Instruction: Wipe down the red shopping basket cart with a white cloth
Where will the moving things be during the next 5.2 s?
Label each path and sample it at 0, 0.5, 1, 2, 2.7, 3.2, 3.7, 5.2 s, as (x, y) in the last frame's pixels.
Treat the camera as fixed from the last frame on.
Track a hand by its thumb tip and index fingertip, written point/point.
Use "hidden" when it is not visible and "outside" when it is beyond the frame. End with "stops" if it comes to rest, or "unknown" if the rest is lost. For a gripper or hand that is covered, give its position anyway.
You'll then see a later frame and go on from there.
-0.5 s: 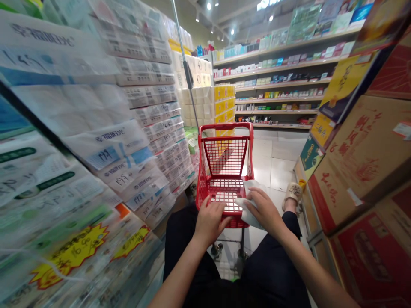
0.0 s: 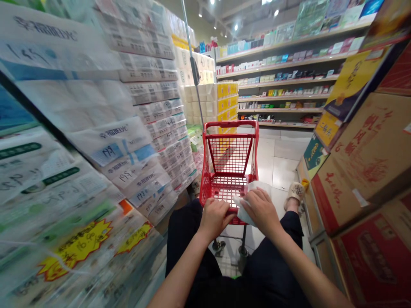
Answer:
white cloth: (253, 201) (250, 198) (252, 204) (253, 197) (254, 178) (252, 186) (249, 188) (242, 192)
left hand: (234, 215)/(229, 212) (233, 212)/(229, 213) (235, 217)/(229, 215) (236, 218)/(229, 214) (234, 218)/(227, 217) (224, 213)/(219, 217) (211, 204)/(215, 204) (225, 217)/(217, 212)
right hand: (244, 200)/(246, 202) (232, 202)/(234, 205) (254, 208)/(249, 200) (231, 212)/(233, 211) (250, 182)/(248, 183) (245, 191)/(247, 197) (239, 192)/(242, 199) (225, 202)/(228, 203)

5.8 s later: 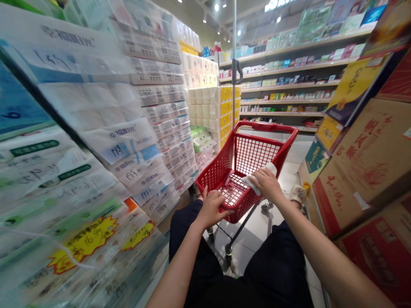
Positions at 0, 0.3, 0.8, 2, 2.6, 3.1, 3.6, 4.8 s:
white cloth: (261, 176) (260, 177) (257, 177) (260, 171) (252, 178) (254, 176) (250, 179) (276, 162)
left hand: (234, 211)/(225, 206) (227, 193)/(224, 200) (237, 201)/(232, 197) (234, 198)/(228, 197) (231, 200)/(225, 199) stops
right hand: (251, 178)/(253, 181) (245, 181)/(247, 184) (246, 178)/(247, 179) (247, 174)/(249, 177) (243, 181)/(245, 179) (242, 181)/(242, 179) (243, 184)/(243, 181) (266, 167)/(267, 163)

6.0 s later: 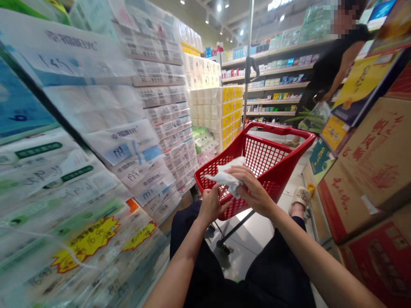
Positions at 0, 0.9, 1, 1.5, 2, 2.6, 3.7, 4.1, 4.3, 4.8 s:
white cloth: (228, 175) (244, 193) (246, 192) (229, 207) (250, 188) (233, 201) (247, 192) (248, 188) (244, 189) (259, 182)
left hand: (227, 201)/(223, 188) (231, 204)/(228, 196) (232, 203)/(228, 196) (225, 204)/(228, 189) (232, 203)/(226, 189) (229, 204)/(227, 188) (232, 204)/(229, 198) (225, 202)/(219, 199) (232, 199)/(225, 193) (231, 197)/(226, 192)
right hand: (236, 187)/(228, 180) (244, 192)/(242, 185) (248, 188)/(246, 183) (224, 198)/(226, 196) (250, 179)/(248, 180) (232, 192)/(233, 194) (244, 182)/(247, 185) (248, 179)/(252, 181) (244, 180)/(248, 183) (258, 174)/(260, 176)

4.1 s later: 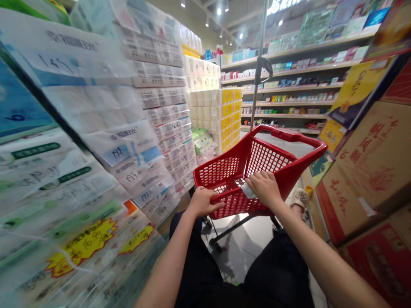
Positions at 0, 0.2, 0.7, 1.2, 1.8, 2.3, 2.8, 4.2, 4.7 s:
small red shopping cart: (256, 174) (257, 174) (254, 173) (255, 173) (255, 174) (255, 174) (252, 175) (245, 176) (242, 175)
white cloth: (249, 190) (245, 190) (260, 184) (230, 202) (249, 192) (239, 197) (221, 205) (237, 220) (225, 212)
left hand: (225, 204)/(220, 200) (232, 201)/(226, 194) (231, 198)/(226, 194) (224, 196)/(228, 182) (235, 202)/(233, 181) (239, 200)/(236, 183) (254, 193)/(248, 189) (235, 218)/(236, 212) (223, 206)/(224, 205)
right hand: (249, 180)/(253, 183) (245, 182)/(248, 184) (258, 175)/(260, 178) (227, 193)/(227, 190) (251, 185)/(249, 181) (248, 182)/(238, 173) (255, 183)/(252, 186) (241, 196)/(244, 204) (247, 190)/(250, 198)

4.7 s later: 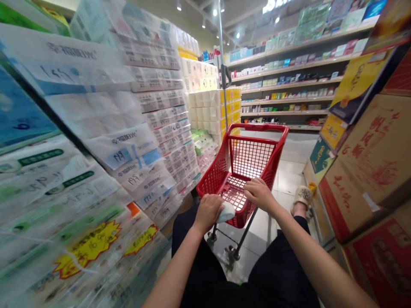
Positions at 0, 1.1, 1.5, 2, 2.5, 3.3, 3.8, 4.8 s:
white cloth: (225, 211) (235, 203) (239, 207) (224, 200) (230, 205) (243, 202) (218, 190) (225, 195)
left hand: (223, 206)/(224, 204) (235, 203)/(235, 198) (238, 205)/(239, 200) (224, 199)/(225, 194) (228, 198)/(233, 193) (246, 200)/(244, 198) (218, 199)/(221, 195) (228, 199)/(228, 196)
right hand: (246, 189)/(249, 196) (246, 193)/(245, 197) (248, 192)/(247, 198) (246, 191)/(246, 195) (245, 200)/(252, 203) (247, 197)/(248, 198) (243, 199)/(250, 200) (244, 199)/(251, 201)

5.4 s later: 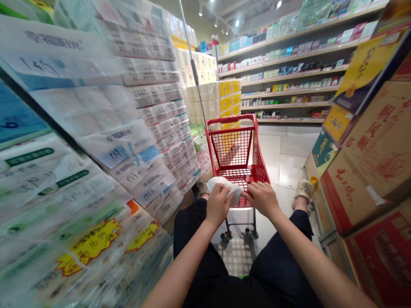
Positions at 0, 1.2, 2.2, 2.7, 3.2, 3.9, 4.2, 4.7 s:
white cloth: (225, 188) (230, 190) (226, 195) (226, 193) (228, 196) (221, 192) (224, 194) (221, 188)
left hand: (234, 195)/(234, 191) (248, 195)/(250, 189) (253, 203)/(255, 194) (231, 201)/(236, 191) (253, 201)/(255, 193) (244, 199)/(239, 198) (255, 199)/(252, 195) (226, 201)/(229, 194)
right hand: (244, 192)/(251, 194) (255, 189)/(253, 191) (256, 192)/(254, 195) (256, 193)/(254, 196) (258, 193)/(257, 196) (257, 192)/(255, 196) stops

